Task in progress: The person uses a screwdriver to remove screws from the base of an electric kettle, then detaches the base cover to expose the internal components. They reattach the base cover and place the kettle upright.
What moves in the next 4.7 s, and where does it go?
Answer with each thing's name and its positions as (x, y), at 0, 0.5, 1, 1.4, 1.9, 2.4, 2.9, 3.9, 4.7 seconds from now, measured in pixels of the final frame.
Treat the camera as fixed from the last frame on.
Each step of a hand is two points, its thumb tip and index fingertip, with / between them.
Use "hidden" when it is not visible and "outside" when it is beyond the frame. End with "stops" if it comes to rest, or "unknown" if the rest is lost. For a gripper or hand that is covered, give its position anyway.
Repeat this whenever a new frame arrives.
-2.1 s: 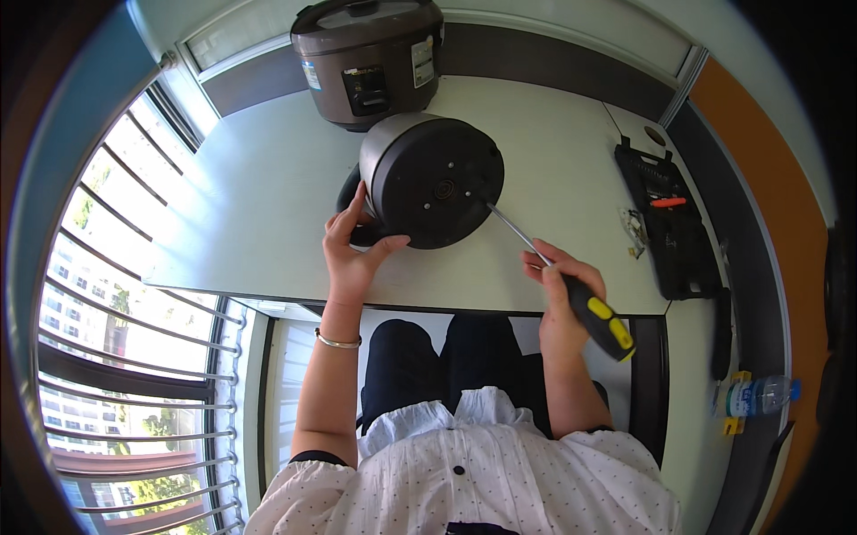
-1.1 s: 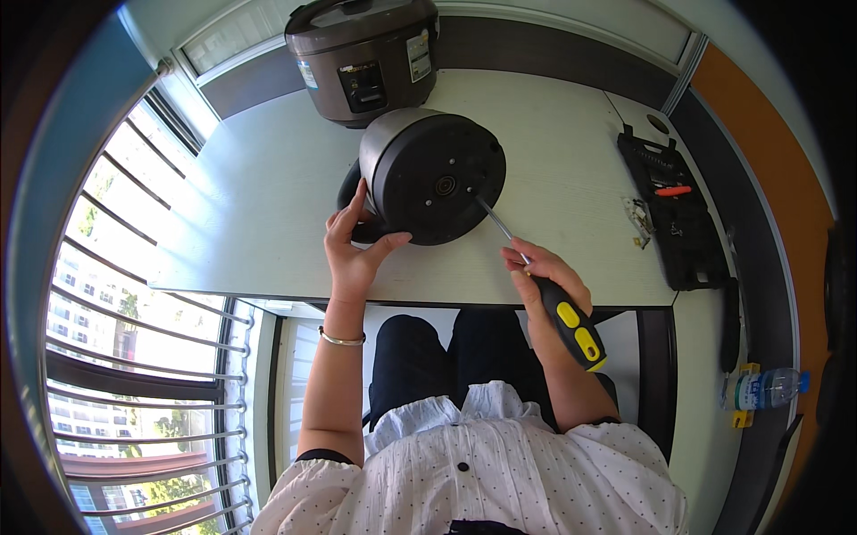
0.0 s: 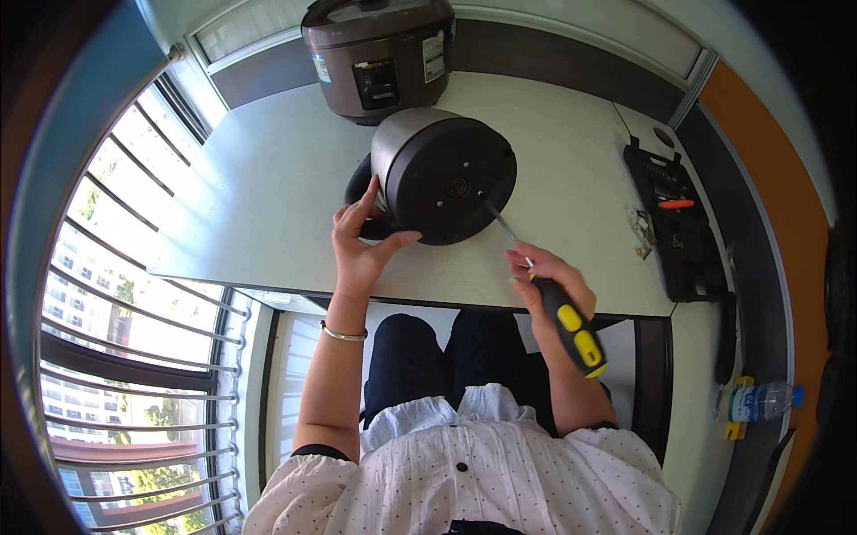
black and yellow screwdriver: (557, 304) (573, 278) (578, 278) (565, 285) (562, 285) (585, 275) (595, 259) (534, 311) (575, 269)
left hand: (416, 240)/(378, 182) (419, 240)/(382, 179) (420, 240)/(384, 180) (418, 239)/(381, 179) (419, 239)/(384, 179) (420, 240)/(384, 179) (421, 241)/(385, 179) (419, 238)/(382, 179) (391, 229)/(362, 181)
right hand: (510, 283)/(529, 270) (535, 266)/(554, 251) (537, 248)/(555, 237) (522, 266)/(533, 259) (520, 271)/(527, 242) (540, 242)/(543, 236) (580, 222)/(561, 230) (497, 296)/(504, 277) (551, 240)/(555, 236)

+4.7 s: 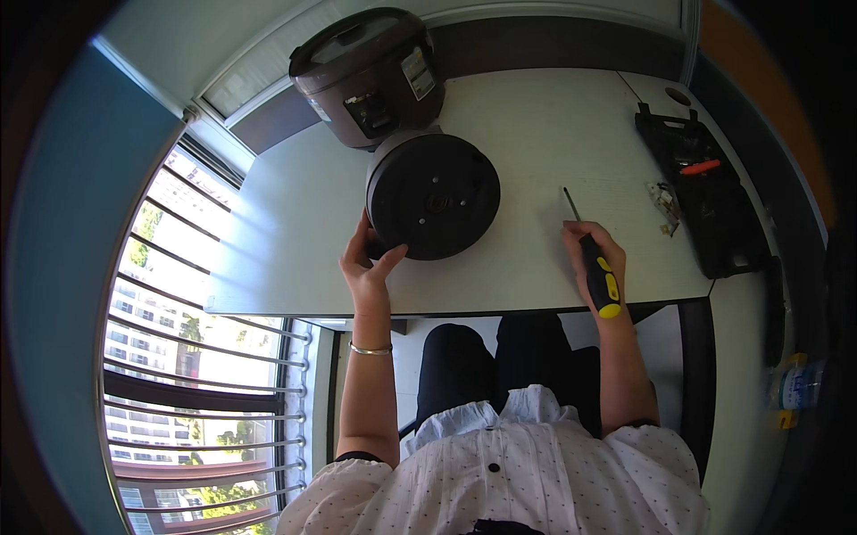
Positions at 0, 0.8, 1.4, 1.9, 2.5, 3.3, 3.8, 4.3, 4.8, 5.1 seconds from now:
steel electric kettle with black base: (431, 193) (435, 194) (395, 207) (395, 207) (395, 207) (395, 207) (395, 207) (395, 207) (395, 207) (439, 199)
black and yellow screwdriver: (595, 259) (593, 264) (602, 256) (577, 224) (593, 229) (610, 251) (592, 232) (590, 245) (588, 258) (583, 266)
left hand: (404, 249)/(372, 209) (412, 262)/(376, 218) (384, 267)/(330, 233) (247, 451)/(252, 265) (246, 464)/(256, 279) (227, 456)/(229, 282) (202, 442)/(165, 302) (233, 475)/(184, 397) (347, 255)/(306, 214) (407, 263)/(369, 222)
right hand: (563, 234)/(569, 228) (563, 245)/(568, 233) (572, 235)/(575, 228) (568, 233)/(570, 226) (578, 234)/(581, 228) (580, 231)/(584, 226) (572, 235)/(577, 227) (573, 236)/(576, 228) (561, 241)/(568, 234) (564, 253)/(567, 242)

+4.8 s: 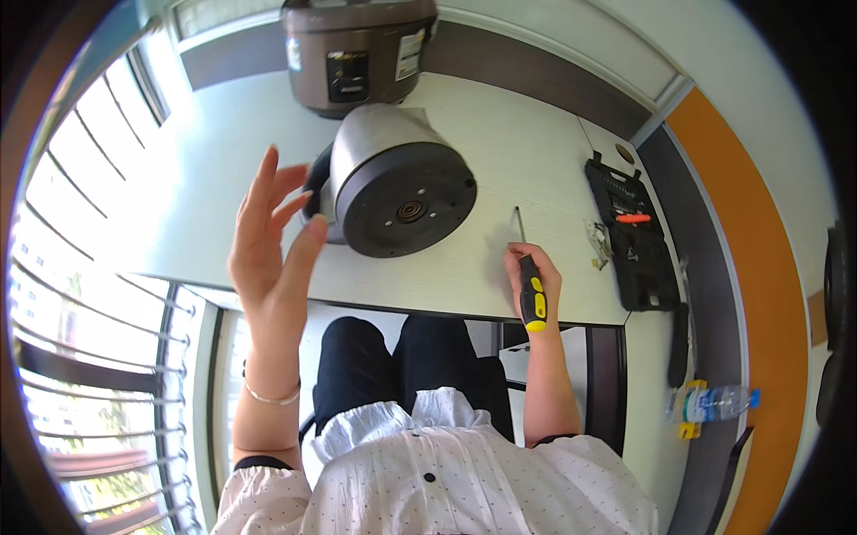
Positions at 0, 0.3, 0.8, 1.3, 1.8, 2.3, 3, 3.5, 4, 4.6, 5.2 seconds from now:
steel electric kettle with black base: (399, 181) (402, 183) (383, 180) (410, 182) (426, 175) (425, 175) (427, 176) (425, 173) (425, 174) (424, 176) (420, 181)
black and yellow screwdriver: (529, 276) (519, 281) (496, 277) (506, 283) (526, 279) (527, 277) (530, 276) (530, 273) (530, 271) (545, 277) (537, 325)
left hand: (317, 218)/(278, 154) (348, 244)/(317, 188) (351, 232)/(323, 192) (376, 258)/(349, 202) (408, 259)/(367, 186) (410, 261)/(367, 187) (411, 257)/(371, 183) (411, 256)/(371, 181) (410, 254)/(369, 180) (401, 248)/(359, 180) (395, 241)/(348, 176)
right hand: (506, 255)/(514, 249) (503, 266)/(509, 256) (489, 258)/(498, 255) (493, 266)/(504, 257) (505, 259)/(514, 251) (507, 258)/(514, 251) (509, 257)/(516, 250) (508, 257)/(515, 249) (509, 256)/(516, 248) (523, 252)/(528, 245) (499, 294)/(511, 272)

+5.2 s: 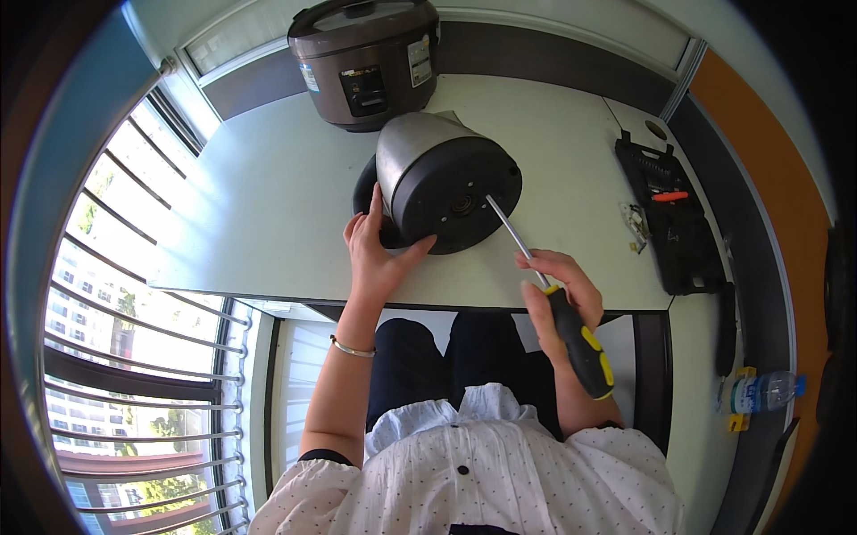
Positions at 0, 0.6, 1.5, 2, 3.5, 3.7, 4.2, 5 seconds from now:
black and yellow screwdriver: (564, 314) (556, 307) (549, 306) (572, 285) (532, 408) (542, 394) (551, 319) (535, 306)
right hand: (525, 286)/(533, 262) (510, 281)/(520, 257) (510, 284)/(520, 245) (528, 267)/(545, 247) (503, 390)/(516, 393) (508, 399)/(528, 361) (522, 300)/(530, 277) (501, 275)/(521, 264)

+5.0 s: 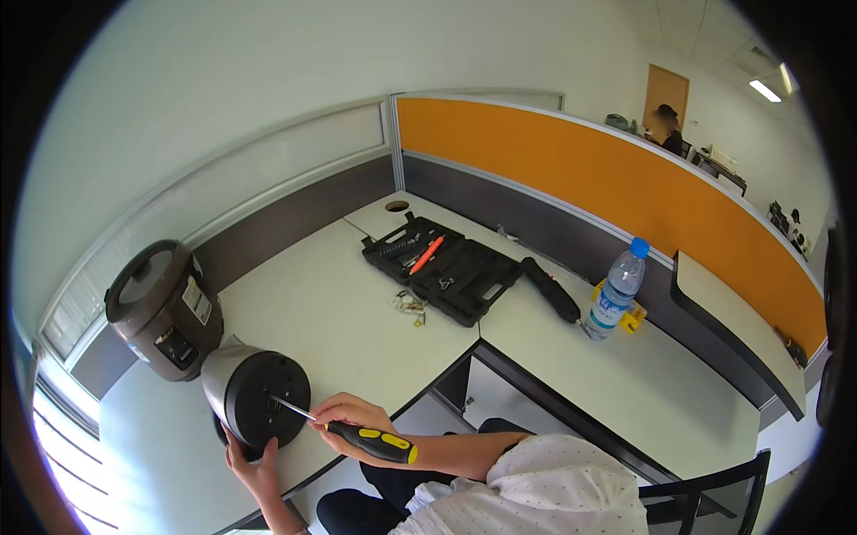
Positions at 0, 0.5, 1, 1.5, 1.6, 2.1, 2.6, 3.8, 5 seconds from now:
small silver screw: hidden hidden hidden (264, 400) (266, 398) (263, 403) (270, 397) (280, 389) (289, 388)
left hand: (274, 443)/(224, 421) (272, 443)/(225, 416) (275, 439)/(233, 414) (259, 442)/(211, 428) (256, 448)/(222, 441) (284, 399)/(305, 408) (288, 400)/(309, 406) (296, 395)/(313, 397) (285, 401)/(299, 388)
right hand: (319, 433)/(320, 419) (320, 432)/(306, 420) (323, 431)/(315, 412) (324, 443)/(312, 433) (328, 445)/(312, 435) (335, 450)/(300, 440) (358, 427)/(327, 418) (374, 449)/(346, 415) (380, 443)/(362, 415)

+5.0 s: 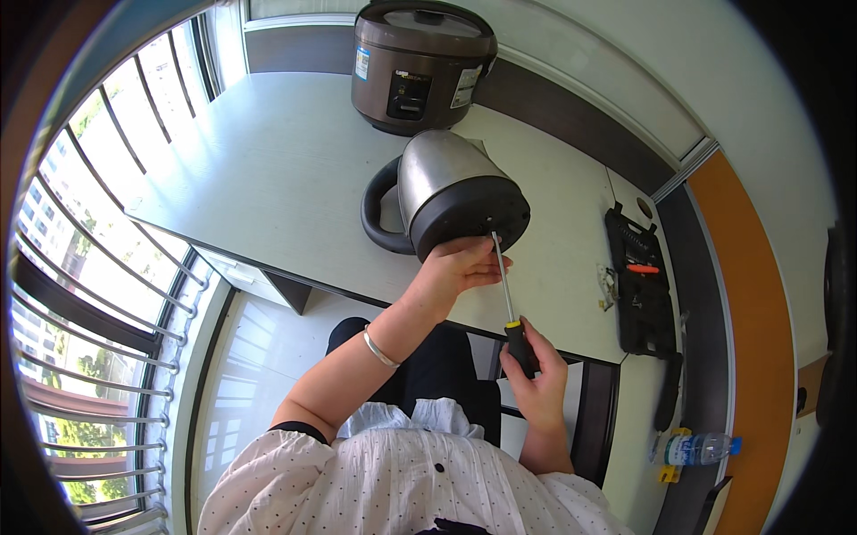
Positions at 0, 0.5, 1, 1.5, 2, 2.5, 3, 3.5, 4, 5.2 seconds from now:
black and yellow screwdriver: (516, 332) (514, 330) (515, 332) (516, 328) (517, 329) (520, 330) (519, 331) (519, 332) (519, 337) (564, 320)
small silver screw: (494, 234) (492, 232) (493, 231) (493, 230) (493, 228) (492, 228) (493, 230) (495, 233) (491, 230) (527, 260)
left hand: (485, 240)/(499, 244) (497, 247)/(502, 255) (498, 248)/(502, 256) (497, 242)/(504, 252) (496, 238)/(505, 251) (495, 236)/(505, 247) (494, 238)/(507, 248) (494, 240)/(507, 249) (477, 221)/(495, 227) (527, 263)/(528, 254)

